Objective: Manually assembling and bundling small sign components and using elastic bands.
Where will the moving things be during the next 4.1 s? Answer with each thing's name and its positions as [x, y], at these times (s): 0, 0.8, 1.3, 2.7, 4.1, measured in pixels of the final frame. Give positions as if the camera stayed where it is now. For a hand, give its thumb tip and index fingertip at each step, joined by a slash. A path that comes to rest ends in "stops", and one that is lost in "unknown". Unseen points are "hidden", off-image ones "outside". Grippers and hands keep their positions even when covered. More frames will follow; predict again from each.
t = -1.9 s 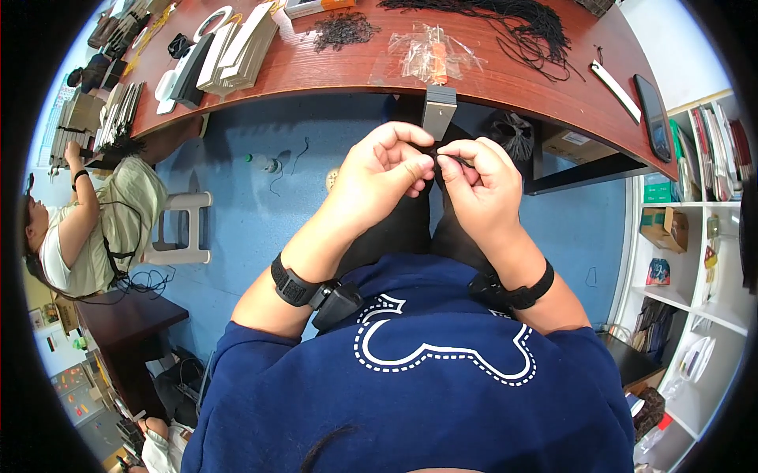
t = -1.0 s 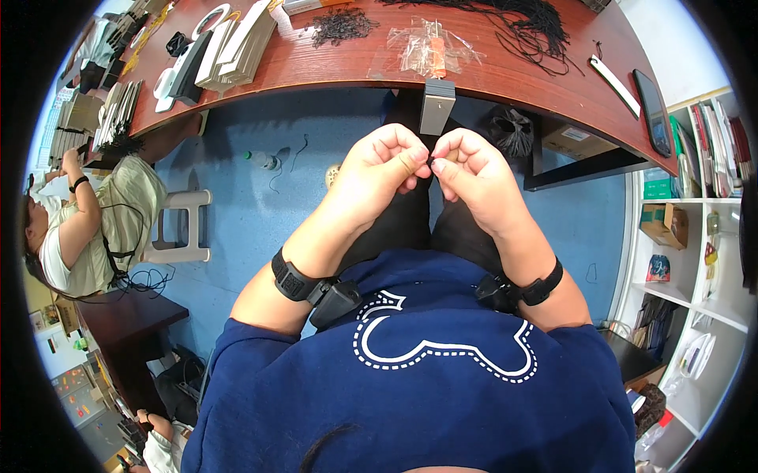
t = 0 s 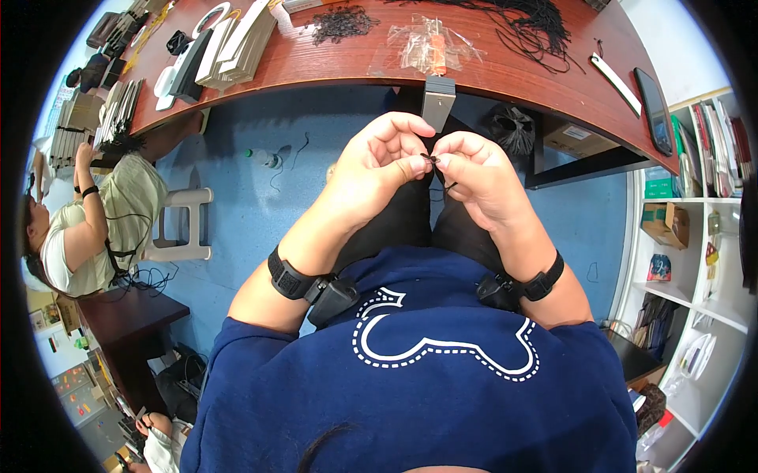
long grey-white paper tag: [437, 110] [437, 110] [437, 110] hidden [428, 190]
black cord loop: [436, 167] [439, 108] [450, 113] [454, 121] [423, 168]
left hand: [428, 162]/[433, 132] [424, 170]/[425, 173] [416, 139]/[415, 114] [435, 117]/[434, 123] [410, 142]/[409, 150]
right hand: [440, 158]/[435, 153] [458, 122]/[445, 120] [454, 127]/[454, 108] [446, 140]/[452, 149] [434, 172]/[434, 181]

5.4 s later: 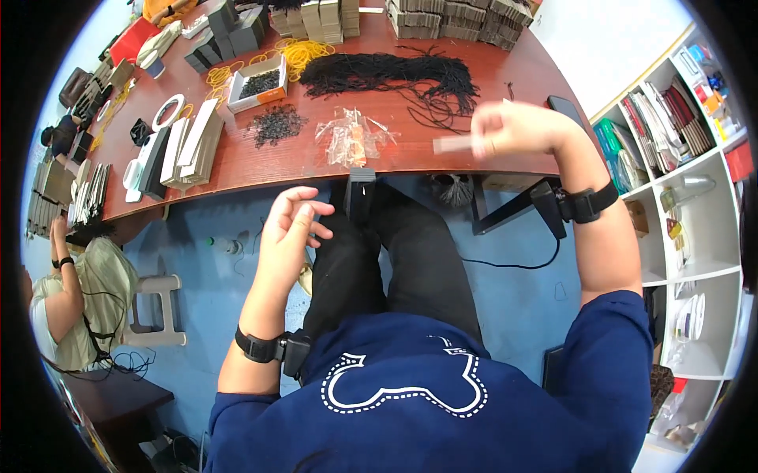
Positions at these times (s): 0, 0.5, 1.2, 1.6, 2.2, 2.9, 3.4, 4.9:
long grey-white paper tag: [456, 144] [495, 116] [528, 92] [530, 95] [536, 114] stops
white paper tag with black cord: [526, 120] [526, 120] [525, 97] [529, 98] [531, 115] stops
long grey-white paper tag: hidden hidden hidden hidden [195, 111] [366, 214] [363, 198] [363, 198]
left hand: [308, 205]/[316, 193] [339, 218]/[343, 205] [335, 234]/[341, 226] [290, 205]/[292, 197] [192, 142]/[175, 126] [369, 217]/[367, 230] [352, 213]/[350, 210] [460, 198]/[471, 199]
right hand: [473, 155]/[478, 143] [478, 169]/[479, 170] [536, 104]/[547, 107] [535, 100]/[552, 101] [450, 165]/[450, 152] [368, 204]/[374, 209] [464, 133]/[470, 131] [486, 174]/[489, 164]

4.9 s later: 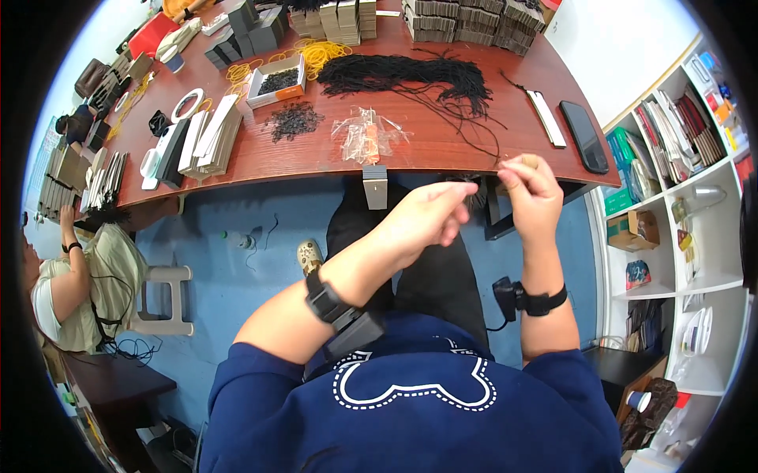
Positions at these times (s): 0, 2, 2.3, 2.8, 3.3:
black cord loop: [495, 160] [389, 219] [389, 222] [383, 211] [390, 204]
left hand: [468, 198]/[479, 200] [382, 218]/[386, 210] [382, 221]/[383, 219] [266, 123]/[258, 122] [259, 127]/[252, 128]
right hand: [494, 175]/[497, 166] [400, 214]/[396, 208] [389, 224]/[379, 220] [388, 216]/[386, 212] [394, 208]/[389, 205]

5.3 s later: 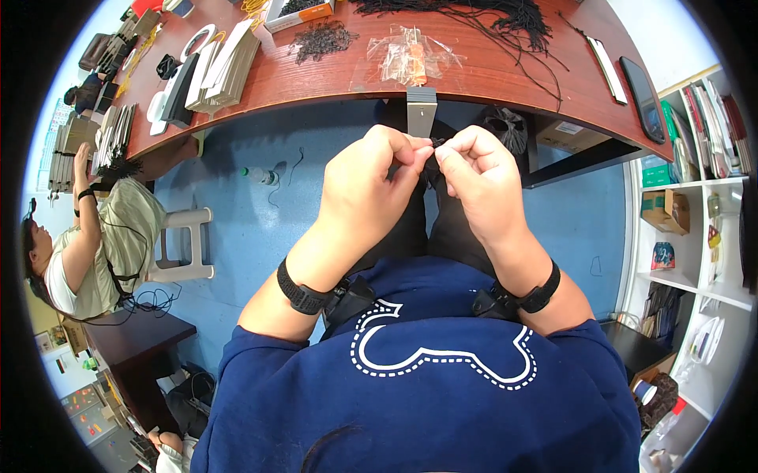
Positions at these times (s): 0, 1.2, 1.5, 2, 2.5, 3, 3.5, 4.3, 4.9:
black cord loop: [435, 144] [426, 150] [425, 142] [426, 146] [417, 149] [415, 173] [411, 185] [418, 165] [415, 166]
left hand: [425, 150]/[405, 156] [415, 149]/[427, 143] [421, 149]/[429, 135] [413, 151]/[429, 140] [413, 154]/[419, 150] [415, 173]/[413, 169] [419, 185]/[418, 189] [412, 169]/[406, 170] [412, 172]/[417, 165]
right hand: [438, 152]/[444, 156] [431, 160]/[429, 157] [431, 153]/[423, 154] [433, 152]/[423, 151] [424, 160]/[413, 157] [426, 168]/[431, 163] [425, 185]/[418, 176] [428, 170]/[430, 165] [437, 179]/[425, 162]

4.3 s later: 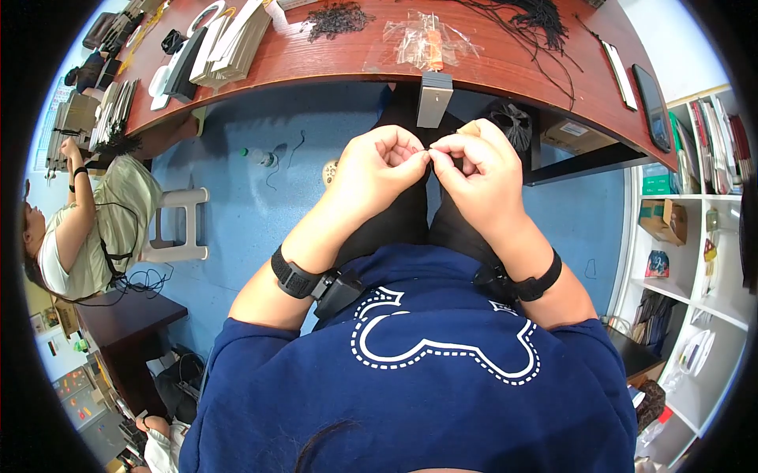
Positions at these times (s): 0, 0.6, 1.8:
black cord loop: [429, 151] [427, 151] [450, 156]

